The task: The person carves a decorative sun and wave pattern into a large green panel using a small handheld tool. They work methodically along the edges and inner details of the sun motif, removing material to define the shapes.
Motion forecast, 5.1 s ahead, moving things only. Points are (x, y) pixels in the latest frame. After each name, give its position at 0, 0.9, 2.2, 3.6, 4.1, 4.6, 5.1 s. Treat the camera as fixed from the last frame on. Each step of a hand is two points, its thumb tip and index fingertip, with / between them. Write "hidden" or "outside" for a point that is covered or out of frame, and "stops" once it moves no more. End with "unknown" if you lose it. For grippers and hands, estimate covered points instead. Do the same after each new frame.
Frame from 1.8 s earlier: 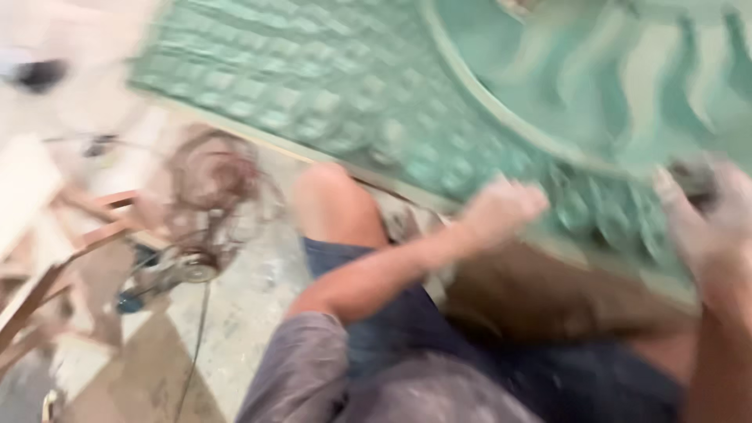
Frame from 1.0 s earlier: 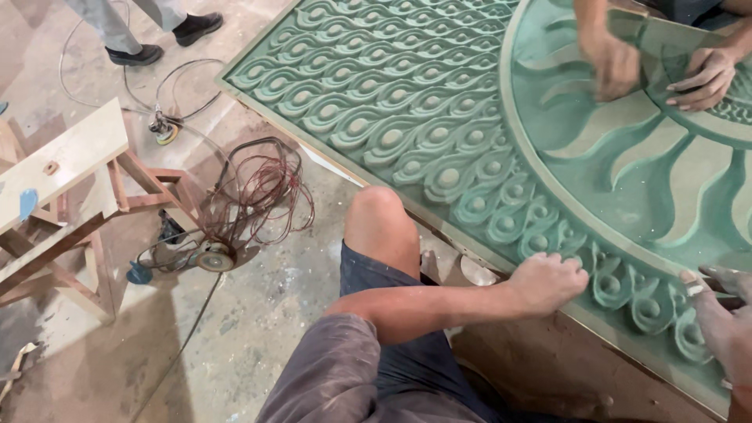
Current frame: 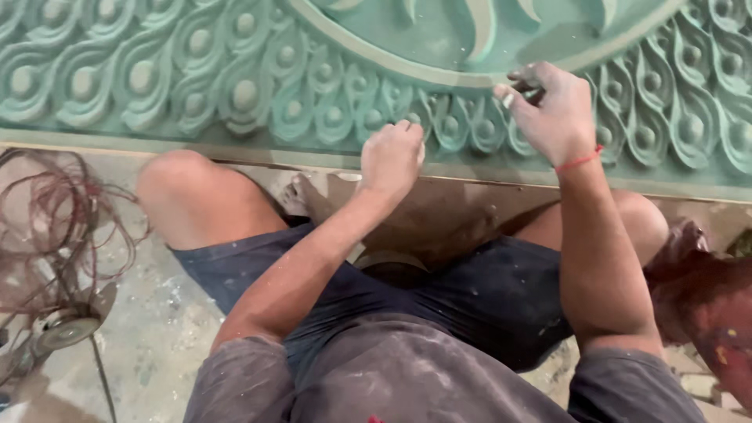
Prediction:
folded tan and dark sandpaper piece: (528, 89) (532, 90) (519, 70) (519, 111) (522, 113) (598, 87) (608, 98)
small worn sandpaper scrap: hidden (431, 119) hidden (423, 148) (410, 140) (418, 123) hidden
left hand: (423, 143)/(419, 141) (430, 126)/(425, 123) (429, 112)/(429, 112) (421, 152)/(417, 143) (400, 139)/(399, 138) (422, 130)/(418, 123) (478, 149)/(478, 148)
right hand: (499, 88)/(516, 76) (504, 90)/(519, 73) (498, 79)/(516, 64) (493, 116)/(511, 103) (497, 120)/(515, 104) (572, 84)/(585, 74) (579, 86)/(589, 96)

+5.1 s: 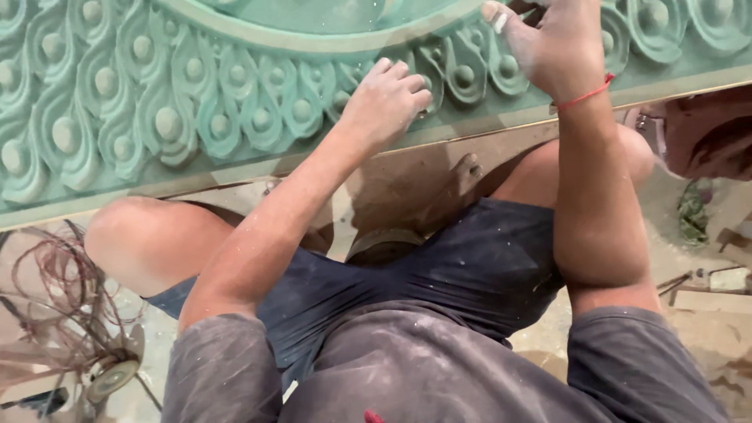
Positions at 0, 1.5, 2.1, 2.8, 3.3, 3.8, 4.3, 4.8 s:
folded tan and dark sandpaper piece: (526, 11) (499, 12) (499, 8) (494, 3) (491, 6) (499, 3) (495, 11) (504, 4)
left hand: (415, 107)/(415, 105) (439, 96)/(434, 91) (437, 97)/(432, 95) (441, 96)/(438, 96) (450, 89)/(450, 88) (450, 92)/(450, 94) (454, 90)/(450, 86) (446, 91)/(447, 91)
right hand: (490, 6)/(506, 14) (473, 11)/(489, 19) (473, 3)/outside (470, 5)/outside (469, 14)/outside (476, 8)/outside (472, 16)/(483, 6) (479, 7)/outside

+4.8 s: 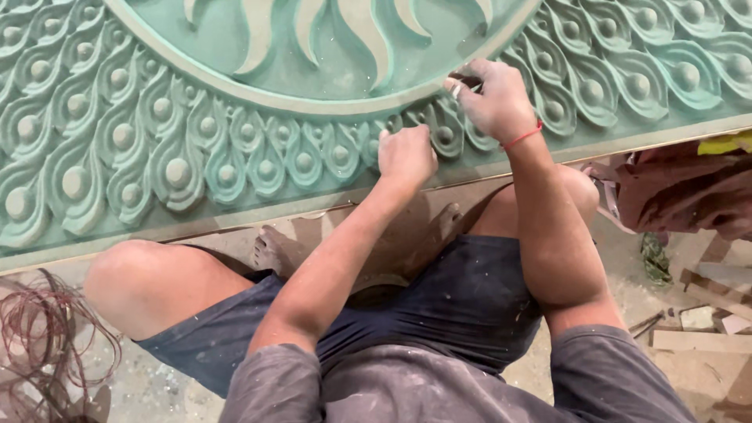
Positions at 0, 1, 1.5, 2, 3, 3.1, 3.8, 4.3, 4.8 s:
folded tan and dark sandpaper piece: (466, 81) (427, 102) (441, 166) (426, 157) (430, 158) (427, 161) (440, 159) (441, 151) (499, 81)
small worn sandpaper scrap: hidden (388, 125) (175, 117) (163, 124) (120, 133) (124, 131) (129, 114) (132, 112) (146, 118)
left hand: (424, 147)/(425, 147) (408, 115)/(406, 102) (163, 95)/(176, 103) (146, 95)/(159, 111) (93, 113)/(94, 122) (97, 103)/(109, 121) (142, 103)/(153, 115) (149, 101)/(156, 112) (162, 103)/(167, 115)
right hand: (447, 83)/(455, 74) (424, 110)/(422, 96) (435, 165)/(441, 161) (418, 161)/(428, 148) (419, 161)/(426, 160) (419, 163)/(428, 164) (445, 161)/(444, 152) (440, 154)/(450, 147) (478, 85)/(492, 85)

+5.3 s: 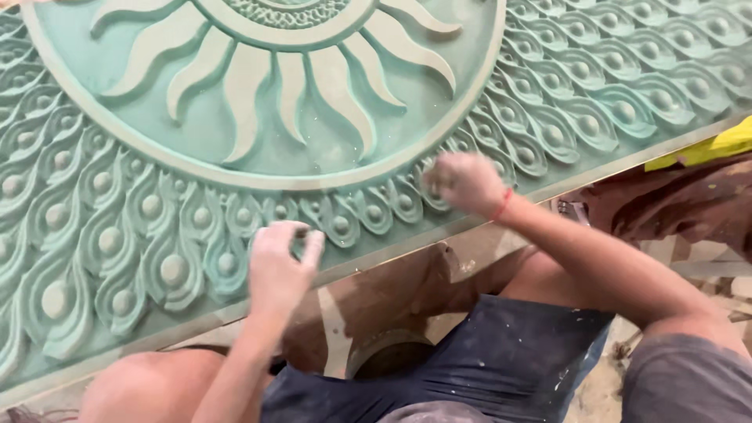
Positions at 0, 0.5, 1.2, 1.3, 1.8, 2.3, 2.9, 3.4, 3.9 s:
folded tan and dark sandpaper piece: (435, 179) (446, 22) (438, 33) (430, 27) (399, 6) (429, 29) (419, 25) (404, 12) (407, 18)
left hand: (318, 234)/(304, 228) (363, 244)/(327, 196) (401, 263)/(375, 202) (398, 266)/(376, 205) (403, 275)/(379, 215) stops
right hand: (436, 178)/(433, 179) (438, 29)/(449, 22) (431, 35)/(444, 28) (420, 33)/(436, 29) (399, 21)/(402, 10) (418, 35)/(425, 31) (412, 26)/(417, 20) (399, 20)/(406, 15) (403, 21)/(407, 12)

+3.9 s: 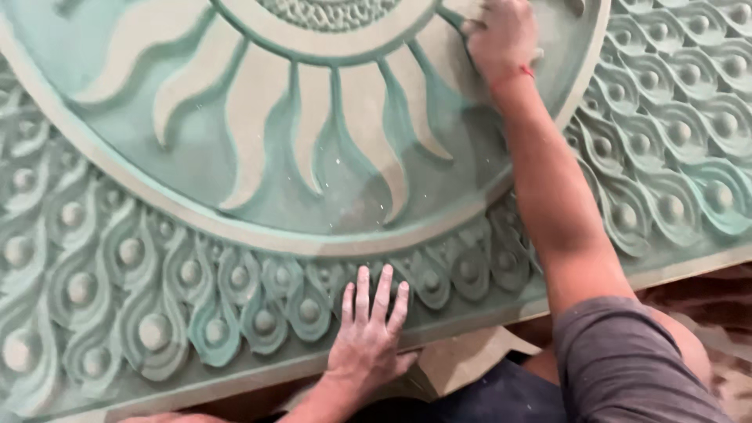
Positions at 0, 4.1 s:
folded tan and dark sandpaper piece: (475, 16) (489, 43)
right hand: (470, 20)/(477, 9) (492, 42)/(501, 36)

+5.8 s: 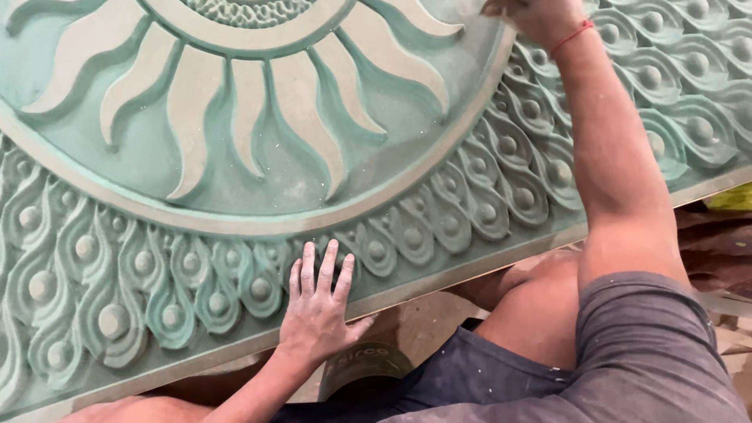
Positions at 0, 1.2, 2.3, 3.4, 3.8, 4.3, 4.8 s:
folded tan and dark sandpaper piece: (495, 7) (440, 36) (416, 16) (401, 10) outside outside outside
right hand: (493, 12)/(486, 16) (446, 42)/(446, 41) (413, 22)/(422, 11) (402, 11)/(406, 3) outside outside outside

